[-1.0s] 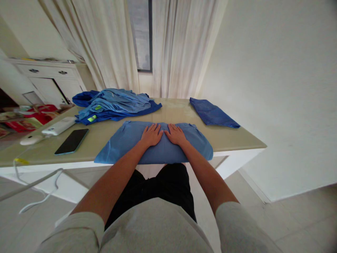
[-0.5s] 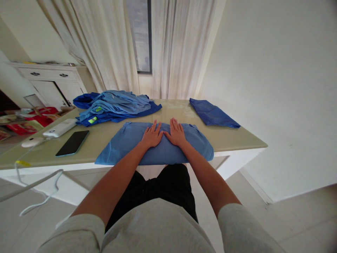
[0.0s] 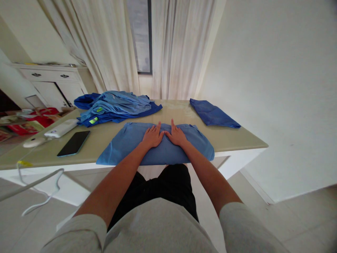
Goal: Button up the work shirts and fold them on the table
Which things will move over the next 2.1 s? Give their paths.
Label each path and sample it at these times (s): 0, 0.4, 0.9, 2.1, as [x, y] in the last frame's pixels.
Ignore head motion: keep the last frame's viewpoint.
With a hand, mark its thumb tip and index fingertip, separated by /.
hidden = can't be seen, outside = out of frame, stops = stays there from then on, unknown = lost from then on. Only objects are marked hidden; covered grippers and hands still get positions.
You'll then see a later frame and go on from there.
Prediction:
folded light blue garment: [161, 148] [161, 147] [161, 145] [208, 106]
left hand: [163, 132]/[160, 124] [160, 122]/[160, 130] [153, 130]/[149, 126] [197, 119]/[196, 124]
right hand: [165, 131]/[172, 120] [166, 128]/[168, 128] [173, 129]/[177, 125] [199, 95]/[201, 89]

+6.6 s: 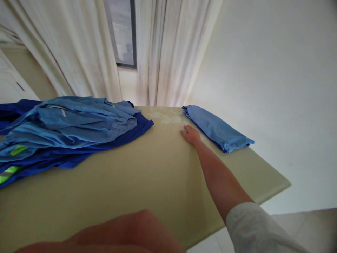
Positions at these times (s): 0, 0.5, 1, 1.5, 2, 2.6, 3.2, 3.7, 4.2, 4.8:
light blue work shirt with yellow stripe: [74, 124] [74, 124] [74, 124] [65, 124] [148, 173] [162, 159] [172, 145] [181, 136] [153, 176] [151, 184]
right hand: [181, 131]/[185, 127] [181, 131]/[184, 127] [182, 131]/[185, 127] [185, 128]/[186, 126] [162, 144]/[158, 139] [206, 136]/[200, 131] [212, 153]/[206, 149] [229, 125]/[221, 124] [192, 149]/[186, 145] [185, 155]/[181, 155]

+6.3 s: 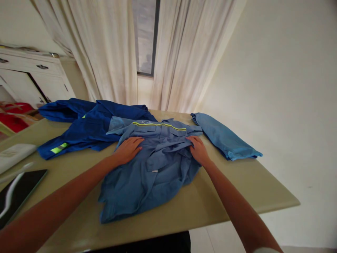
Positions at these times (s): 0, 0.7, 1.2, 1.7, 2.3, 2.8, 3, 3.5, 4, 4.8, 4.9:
light blue work shirt with yellow stripe: [154, 162] [158, 164] [162, 172] [163, 177] [163, 173] [164, 176] [162, 164] [163, 170] stops
left hand: [145, 148]/[146, 143] [129, 217]/[131, 211] unknown
right hand: [192, 146]/[186, 139] [213, 184]/[207, 166] [220, 197]/[214, 176] [235, 202]/[228, 198] [246, 201]/[245, 195] [169, 168]/[169, 168] [165, 157]/[166, 157] [168, 166]/[165, 165] [167, 167]/[165, 167] [166, 160]/[166, 161] [166, 159]/[166, 161]

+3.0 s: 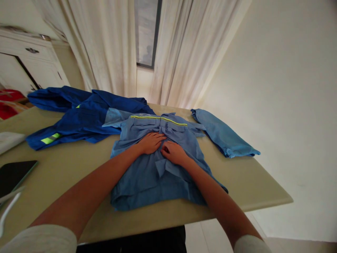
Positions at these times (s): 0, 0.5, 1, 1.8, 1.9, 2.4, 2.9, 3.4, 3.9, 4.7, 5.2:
light blue work shirt with yellow stripe: [160, 159] [161, 165] [160, 165] [161, 165] [162, 165] [161, 164] [161, 164] [162, 167] [163, 165] [165, 168] [165, 168]
left hand: [161, 143]/[166, 139] [156, 155]/[158, 157] [157, 153]/[159, 156] [163, 149]/[163, 152] [164, 150]/[163, 153] [163, 148]/[163, 151] [164, 149]/[164, 152] [167, 156]/[168, 153] [175, 197]/[180, 176] [165, 144]/[166, 146] [167, 143]/[169, 142]
right hand: [163, 152]/[164, 152] [166, 161]/[163, 160] [165, 162]/[163, 162] [164, 155]/[164, 156] [164, 154]/[164, 156] [165, 153]/[163, 154] [164, 153]/[165, 155] [167, 151]/[165, 147] [163, 143]/[164, 141] [170, 151]/[168, 151] [169, 148]/[169, 150]

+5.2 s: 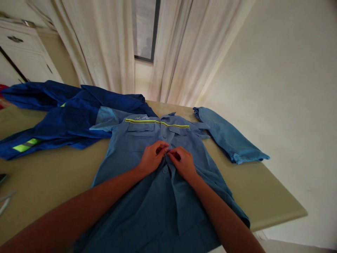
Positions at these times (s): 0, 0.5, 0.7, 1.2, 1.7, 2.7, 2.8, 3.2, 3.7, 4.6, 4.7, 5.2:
light blue work shirt with yellow stripe: [164, 177] [165, 180] [166, 186] [162, 185] [159, 183] [160, 185] [160, 185] [160, 184] [160, 184] [162, 185] [162, 185] [162, 189]
left hand: [167, 148]/[169, 147] [169, 161]/[169, 143] [171, 176]/[172, 156] [163, 146]/[162, 137] [163, 142]/[163, 141] [163, 141]/[163, 141] [165, 142]/[164, 143] [163, 140]/[162, 145] [162, 140]/[161, 144] [164, 146]/[170, 148] [163, 147]/[171, 148] [176, 168]/[174, 166]
right hand: [169, 153]/[169, 155] [174, 146]/[174, 147] [167, 150]/[172, 154] [167, 150]/[166, 150] [165, 149]/[164, 147] [165, 149]/[161, 149] [166, 149]/[163, 149] [163, 150]/[162, 148] [165, 149]/[163, 147] [166, 147]/[172, 146] [168, 146]/[172, 145] [174, 131]/[175, 127]

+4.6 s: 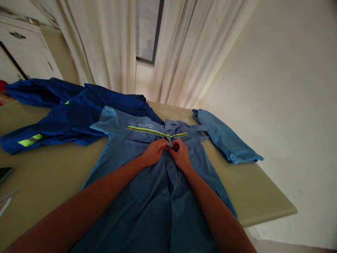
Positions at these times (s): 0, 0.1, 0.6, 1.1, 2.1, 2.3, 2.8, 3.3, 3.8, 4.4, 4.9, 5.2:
light blue work shirt with yellow stripe: [162, 183] [162, 183] [163, 186] [164, 181] [164, 177] stops
left hand: [165, 145]/[171, 147] [164, 146]/[171, 147] [176, 166]/[174, 164] [174, 152]/[177, 151] [166, 130]/[163, 132] [160, 122]/[161, 114] [163, 118]/[155, 120] [155, 124]/[156, 124] [149, 129]/[149, 124] [152, 128]/[151, 120] [149, 121]/[146, 113] [148, 117]/[151, 114]
right hand: [167, 146]/[172, 146] [169, 146]/[172, 145] [175, 131]/[175, 127] [170, 127]/[173, 131] [208, 119]/[201, 118] [204, 118]/[199, 118] [204, 117]/[199, 118] [197, 116]/[196, 119] [203, 114]/[199, 117] [201, 113]/[197, 117] stops

